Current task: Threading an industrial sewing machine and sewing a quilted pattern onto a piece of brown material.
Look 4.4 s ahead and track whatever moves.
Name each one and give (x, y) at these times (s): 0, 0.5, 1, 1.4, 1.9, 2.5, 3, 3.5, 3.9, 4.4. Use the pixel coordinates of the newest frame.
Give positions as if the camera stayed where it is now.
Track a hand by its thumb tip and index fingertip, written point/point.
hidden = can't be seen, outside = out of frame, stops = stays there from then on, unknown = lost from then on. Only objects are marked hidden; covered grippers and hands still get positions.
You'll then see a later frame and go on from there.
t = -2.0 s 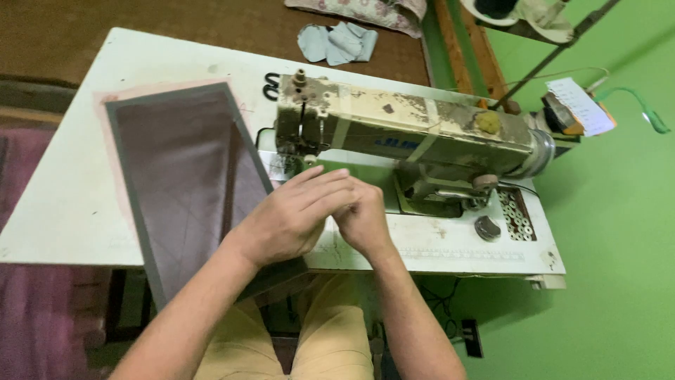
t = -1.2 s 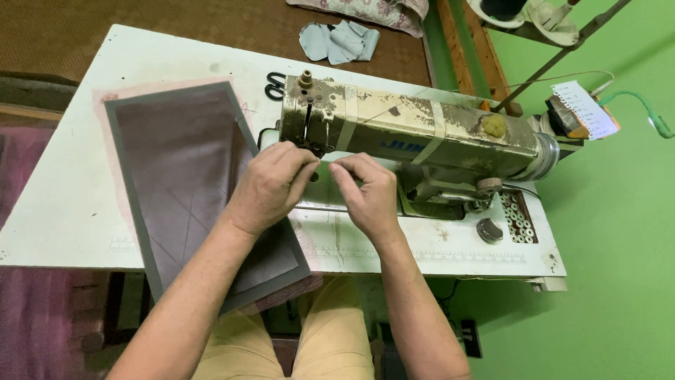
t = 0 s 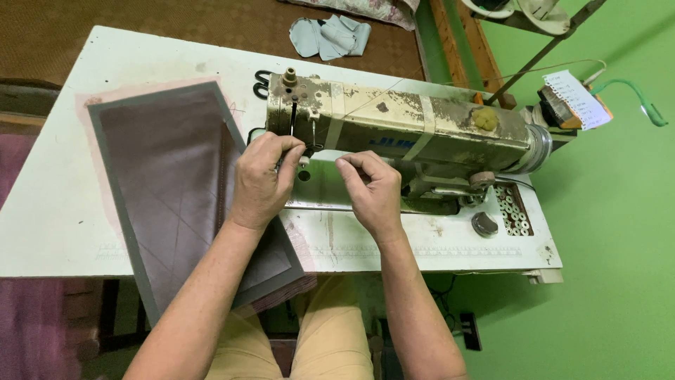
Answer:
thin tan sewing thread: (322, 155) (321, 150) (314, 144) (328, 190) (319, 205) (296, 171) (298, 160) (307, 157) (302, 154) (307, 151)
left hand: (301, 146)/(302, 149) (305, 147)/(306, 149) (310, 145)/(311, 146) (293, 189)/(293, 179) (319, 201)/(325, 201) (280, 160)/(284, 158) (281, 152)/(285, 148) (292, 153)/(296, 146) (288, 157)/(293, 149) (298, 150)/(303, 144)
right hand: (340, 160)/(336, 162) (334, 153)/(331, 146) (319, 144)/(313, 143) (343, 203)/(337, 206) (333, 212)/(314, 209) (306, 179)/(304, 179) (304, 170)/(301, 183) (314, 169)/(311, 170) (311, 151)/(307, 155) (311, 151)/(307, 148)

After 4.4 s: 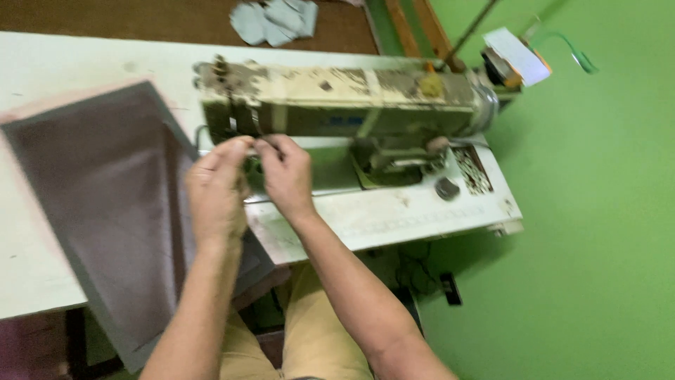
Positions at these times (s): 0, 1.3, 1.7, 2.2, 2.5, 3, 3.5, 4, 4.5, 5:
thin tan sewing thread: (254, 142) (240, 182) (239, 169) (242, 163) (239, 155) (247, 152) (244, 148) (269, 156) (260, 159) (249, 163)
left hand: (242, 142)/(246, 136) (233, 182)/(242, 181) (235, 168)/(245, 169) (231, 156)/(242, 157) (228, 148)/(238, 151) (237, 148)/(246, 150) (219, 143)/(228, 146) (238, 161)/(229, 149) (243, 160)/(246, 160) (243, 162)/(242, 165)
right hand: (260, 142)/(256, 140) (240, 184)/(240, 184) (242, 172)/(239, 170) (245, 168)/(242, 169) (244, 162)/(240, 160) (253, 150)/(252, 153) (266, 148)/(262, 146) (274, 154)/(272, 153) (274, 159)/(272, 157) (250, 167)/(248, 156)

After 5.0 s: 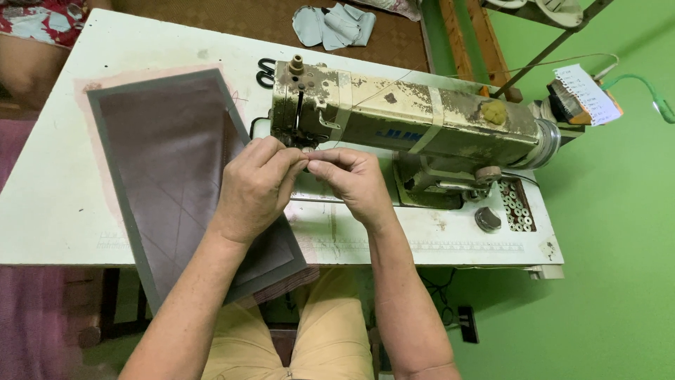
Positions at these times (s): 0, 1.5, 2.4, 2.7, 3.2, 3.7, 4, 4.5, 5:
thin tan sewing thread: (308, 158) (303, 131) stops
left hand: (304, 157)/(302, 159) (283, 130)/(286, 116) (284, 129)/(285, 116) (277, 128)/(284, 117) (249, 120)/(258, 109) (287, 139)/(282, 129) (285, 136)/(281, 126) (228, 104)/(244, 62) (220, 86)/(227, 86)
right hand: (308, 163)/(307, 151) (307, 130)/(307, 130) stops

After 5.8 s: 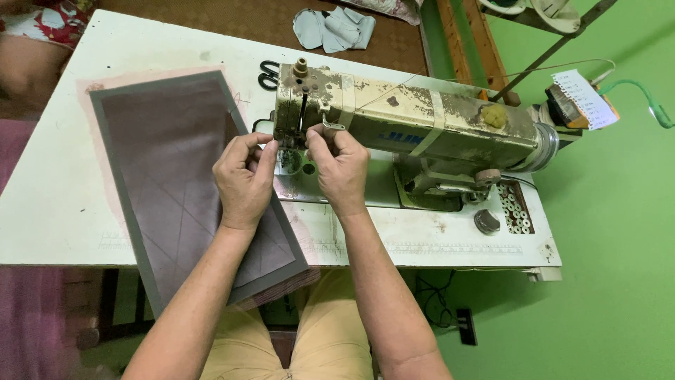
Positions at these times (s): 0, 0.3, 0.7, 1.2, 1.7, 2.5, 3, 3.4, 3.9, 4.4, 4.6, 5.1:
black scissors: (269, 76) (269, 76) (269, 76) (269, 76) (269, 76) (269, 76) (269, 76) (269, 76) (273, 78) (237, 55) (166, 69) (293, 251)
thin tan sewing thread: (306, 132) (305, 132) (303, 131) (302, 130) (302, 130) (304, 136) (319, 167) (325, 171) (324, 172) (326, 177) (326, 176) (317, 196)
left hand: (275, 141)/(272, 138) (282, 138)/(281, 130) (289, 135)/(290, 121) (293, 134)/(293, 120) (298, 128)/(300, 124) (279, 140)/(282, 138) (227, 114)/(229, 102) (277, 97)/(281, 80) (294, 83)/(291, 87) (239, 66)/(242, 67) (167, 89)/(161, 86) (304, 228)/(323, 232)
right hand: (310, 134)/(309, 132) (308, 135)/(308, 132) (306, 134)/(306, 132) (307, 134)/(307, 130) (306, 133)/(306, 128) (308, 138)/(307, 134) (313, 194)/(307, 191) (327, 198)/(325, 198) (327, 198)/(323, 198) (327, 200)/(323, 196) (332, 201)/(327, 197) (325, 227)/(320, 223)

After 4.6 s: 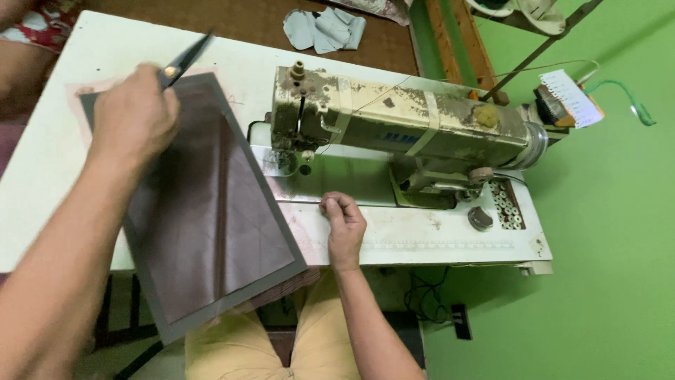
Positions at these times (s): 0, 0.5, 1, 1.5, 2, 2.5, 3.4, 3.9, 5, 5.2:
black scissors: (169, 74) (303, 249) (344, 247) (384, 283) (371, 230) (366, 242) (354, 285) (337, 277) (382, 225) (382, 225)
thin tan sewing thread: (324, 177) (316, 198) (327, 206) (320, 219) (290, 221) (281, 222) (281, 231) (278, 230) (302, 170) (302, 170)
left hand: (163, 92)/(157, 89) (305, 230)/(323, 233) (344, 236)/(354, 236) (307, 260)/(314, 240) (269, 262)/(280, 243) (260, 258)/(274, 246) (248, 266)/(273, 257) (262, 265)/(273, 260) (100, 328)/(90, 297) (199, 301)/(201, 264)
right hand: (330, 202)/(325, 198) (324, 228)/(319, 224) (348, 237)/(340, 229) (357, 307)/(357, 282) (377, 246)/(381, 234) (375, 265)/(375, 256) (375, 314)/(361, 279) (359, 305)/(348, 270) (342, 204)/(328, 197) (305, 187)/(284, 185)

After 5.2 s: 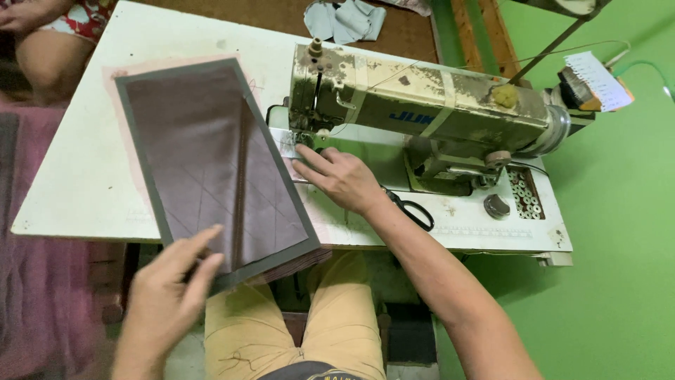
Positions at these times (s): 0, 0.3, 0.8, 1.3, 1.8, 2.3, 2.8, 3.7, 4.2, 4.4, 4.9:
thin tan sewing thread: (313, 142) (309, 173) (326, 136) (329, 114) (322, 107) (322, 106) (319, 106) stops
left hand: (218, 262)/(219, 228) (270, 233)/(270, 208) (307, 164)/(296, 144) (300, 142)/(294, 127) (296, 121)/(300, 106) (294, 116)/(298, 103) (295, 115)/(300, 101) (294, 115)/(298, 102) (304, 112)/(306, 97) (308, 109)/(312, 96) (308, 107)/(313, 107)
right hand: (319, 165)/(299, 162) (312, 174)/(309, 174) (330, 137)/(327, 137) (333, 116)/(329, 110) (324, 112)/(323, 107) (325, 111)/(324, 106) (323, 110)/(322, 106) stops

